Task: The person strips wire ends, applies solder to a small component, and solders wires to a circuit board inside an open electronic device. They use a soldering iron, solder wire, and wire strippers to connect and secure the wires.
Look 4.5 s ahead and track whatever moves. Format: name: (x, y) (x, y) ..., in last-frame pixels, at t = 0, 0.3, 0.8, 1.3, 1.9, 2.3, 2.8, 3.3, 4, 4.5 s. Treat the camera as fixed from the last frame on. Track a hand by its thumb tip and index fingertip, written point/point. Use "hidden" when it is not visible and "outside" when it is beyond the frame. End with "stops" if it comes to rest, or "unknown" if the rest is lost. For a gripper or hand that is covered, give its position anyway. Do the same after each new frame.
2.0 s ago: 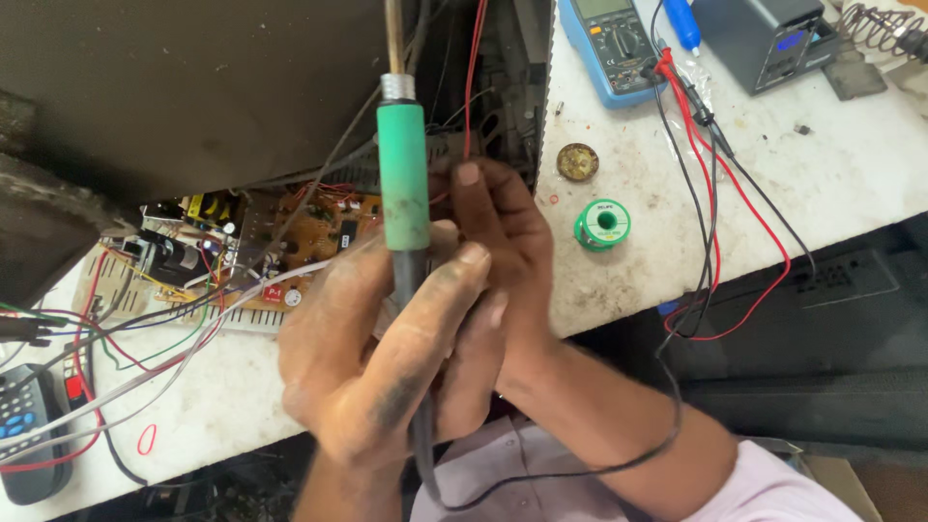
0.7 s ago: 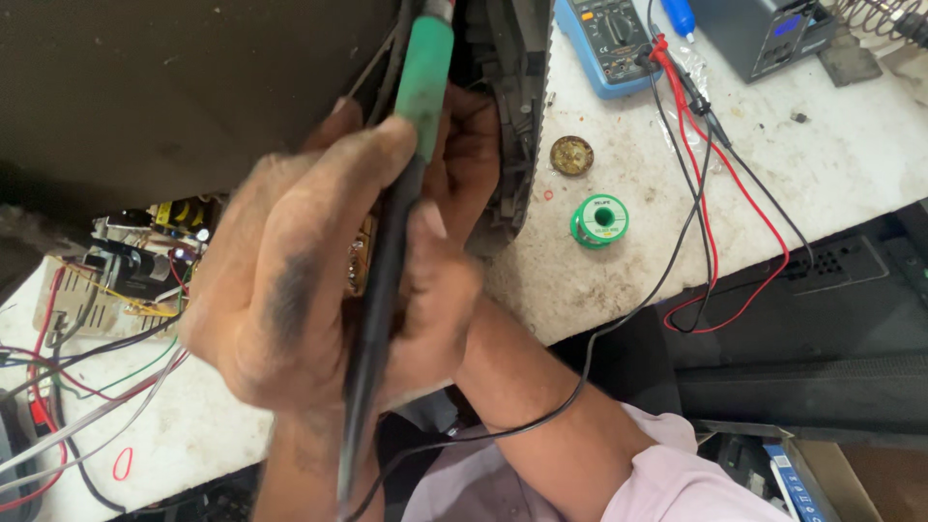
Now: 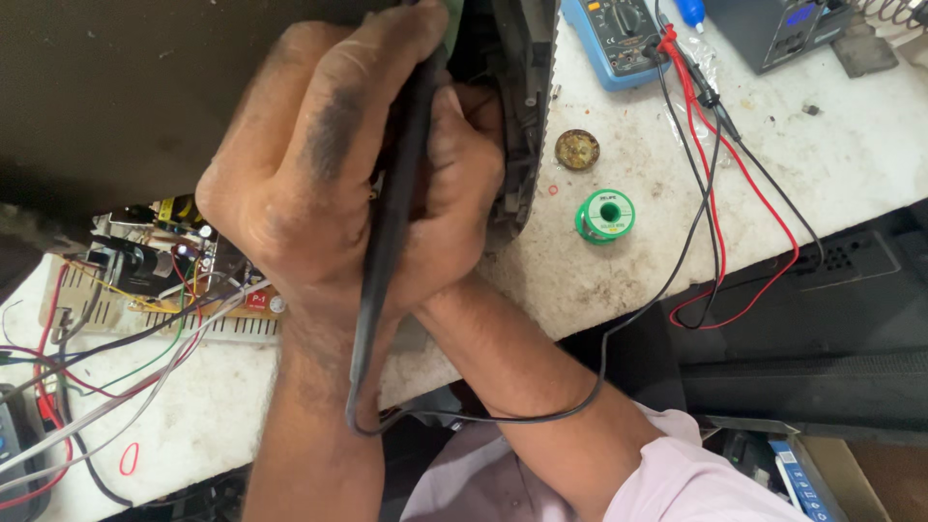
green-handled soldering iron: (444, 32) (443, 34) (446, 93) (452, 116) (448, 123) (444, 137) (446, 15) (436, 135) (416, 252) (703, 221)
thin red wire: hidden hidden hidden hidden hidden hidden hidden (398, 134) (394, 152) (493, 121)
left hand: (434, 108)/(412, 26) (423, 118)/(414, 30) (441, 98)/(458, 10) (451, 87)/outside (461, 78)/outside (461, 86)/(474, 7) (450, 109)/(441, 38) (425, 268)/(406, 183) (410, 371)/(385, 312) (699, 388)/(739, 316)
right hand: (446, 95)/(387, 141) (443, 92)/(384, 147) (437, 84)/(387, 130) (425, 87)/(402, 96) (408, 94)/(403, 87) (387, 81)/(384, 105) (428, 113)/(400, 117) (432, 95)/(420, 91) (426, 83)/(417, 79) (495, 413)/(494, 346)

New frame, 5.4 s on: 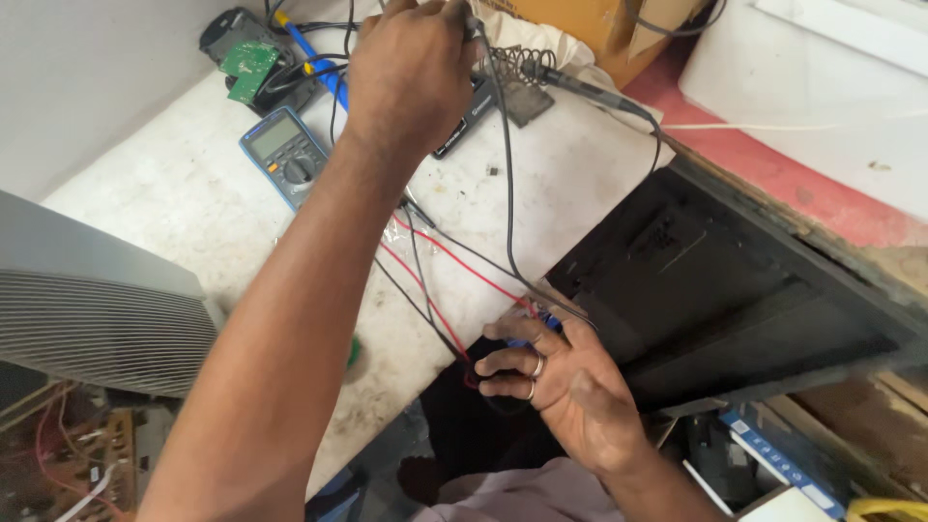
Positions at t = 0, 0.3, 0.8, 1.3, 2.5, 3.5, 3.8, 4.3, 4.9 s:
green-handled soldering iron: (473, 28) (479, 38) (433, 58) (433, 58) hidden hidden hidden hidden hidden
left hand: (476, 47)/(461, 26) (477, 55)/(466, 46) (286, 371)/(257, 337) (80, 447)/(24, 402) outside outside outside outside outside
right hand: (577, 377)/(533, 290) (612, 312)/(544, 265) (456, 392)/(428, 376) (56, 481)/outside outside outside (274, 479)/(268, 498) (278, 500)/(269, 495) outside

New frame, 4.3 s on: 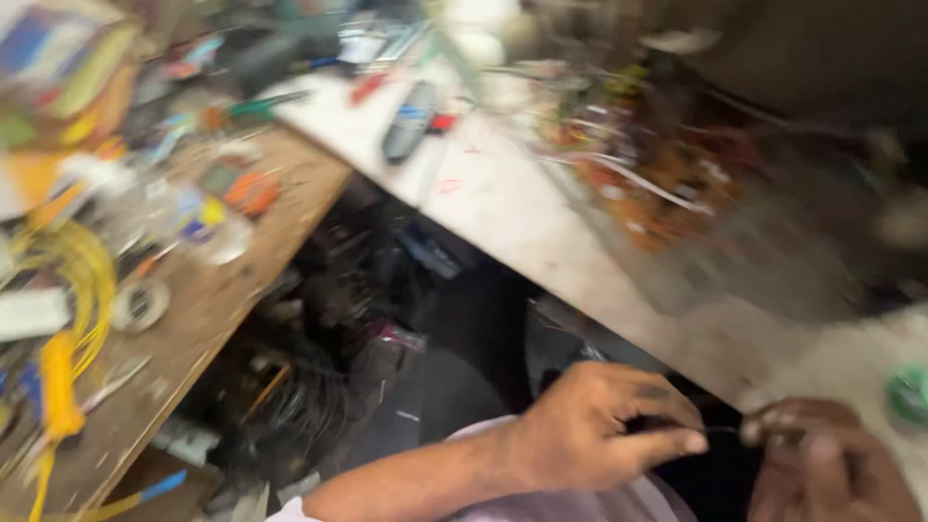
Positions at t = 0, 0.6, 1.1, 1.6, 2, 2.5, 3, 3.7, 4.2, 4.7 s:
green-handled wire strippers: (270, 103) (270, 103) (301, 95) (304, 85) (606, 465) (759, 483) (680, 475) outside outside (661, 507)
thin black wire: (721, 429) (595, 318) (582, 303) (569, 287) (569, 287) (528, 312) (533, 336) outside (744, 387) (734, 387)
left hand: (693, 453)/(687, 440) (536, 359)/(532, 336) (274, 82)/(277, 76) (296, 80)/(281, 66) (553, 424)/(571, 401) (508, 308)/(513, 303) (400, 345)/(415, 339) (751, 493)/(760, 480) (737, 510)/(757, 497) (719, 509)/(731, 495)
right hand: (784, 431)/(777, 416) (621, 374)/(623, 349) (658, 427)/(656, 404) (625, 435)/(631, 415) (574, 483)/(597, 378) (725, 497)/(730, 447) (656, 464)/(659, 424) outside/(750, 506) outside/(711, 481) outside/(722, 479)

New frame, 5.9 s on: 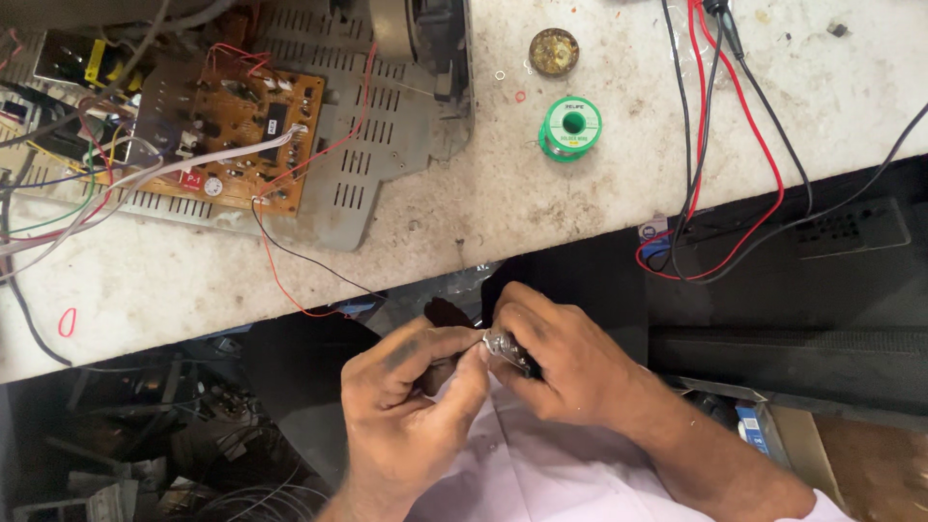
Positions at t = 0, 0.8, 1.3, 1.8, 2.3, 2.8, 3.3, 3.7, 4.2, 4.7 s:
green-handled wire strippers: (509, 352) (521, 356) (522, 370) (518, 360) (532, 369) (587, 395) (623, 406) (630, 415) (643, 417) (702, 359)
thin black wire: (370, 291) (379, 285) (370, 290) (371, 294) (377, 294) (377, 288) (379, 284) (331, 309) (317, 290) (398, 299)
left hand: (480, 353)/(482, 337) (472, 362)/(468, 367) (489, 360)/(489, 340) (491, 364)/(491, 351) (500, 367)/(493, 371) (507, 363)/(504, 356) (520, 366)/(525, 363) (533, 370)/(535, 372) (546, 369)/(546, 358) (553, 344)/(549, 332)
right hand: (493, 368)/(508, 338) (486, 380)/(495, 371) (498, 397)/(499, 355) (505, 369)/(514, 348) (494, 368)/(520, 365) (538, 348)/(541, 326) (575, 347)/(568, 339) (584, 345)/(579, 341) (597, 340)/(594, 338) (714, 248)/(685, 262)

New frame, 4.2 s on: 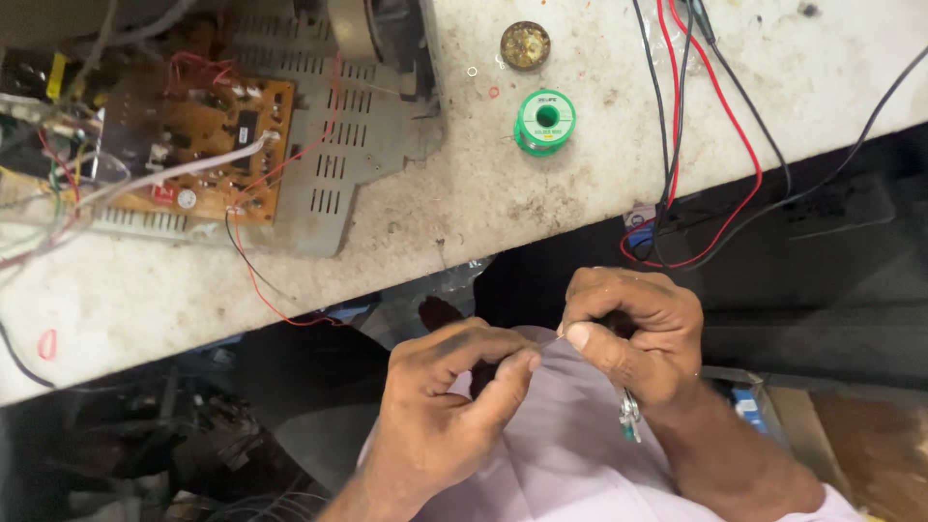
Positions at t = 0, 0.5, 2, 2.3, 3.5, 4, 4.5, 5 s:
green-handled soldering iron: hidden hidden hidden hidden hidden outside (459, 191) (459, 188)
green-handled wire strippers: (628, 406) (684, 346) (751, 57) stops
thin black wire: (287, 297) (363, 304) (403, 161) (415, 165) hidden hidden (490, 230) (489, 228)
left hand: (528, 364)/(528, 352) (534, 338)/(530, 327) (505, 50)/(495, 69) (535, 22)/(515, 40) unknown
right hand: (578, 332)/(575, 330) (690, 234)/(664, 249) (735, 155)/(771, 131) (740, 155)/(775, 135) (535, 165)/(526, 147) (541, 189)/(537, 148) (582, 195)/(581, 187) (571, 185)/(575, 183)

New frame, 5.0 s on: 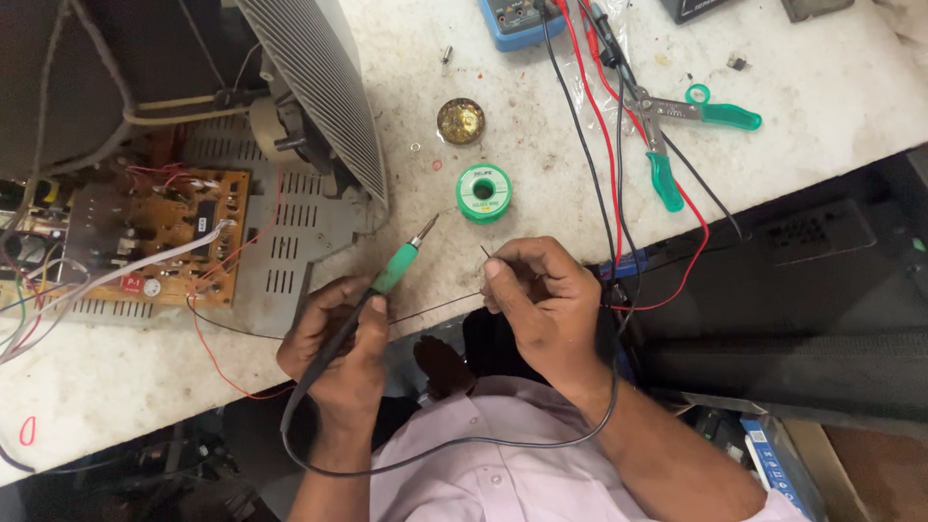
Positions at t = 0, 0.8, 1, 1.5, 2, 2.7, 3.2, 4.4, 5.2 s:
green-handled soldering iron: (393, 270) (388, 278) (400, 306) (405, 311) (406, 310) (402, 301) (349, 304) (355, 451) (365, 443)
thin black wire: (413, 315) (402, 322) (405, 330) (292, 340) (292, 339) (287, 338) (286, 336) (300, 357) (294, 364)
left hand: (376, 300)/(358, 283) (378, 311)/(356, 292) (386, 356)/(373, 330) (392, 363)/(381, 329) (391, 363)/(383, 331) (383, 363)/(376, 325) (360, 373)/(345, 330) (365, 512)/(340, 464) (373, 500)/(354, 461)
right hand: (491, 268)/(496, 265) (484, 261)/(484, 256) (479, 264)/(480, 254) (473, 266)/(476, 258) (474, 265)/(476, 259) (475, 266)/(476, 259) (465, 303)/(467, 294) (441, 347)/(448, 339) (433, 356)/(447, 344)

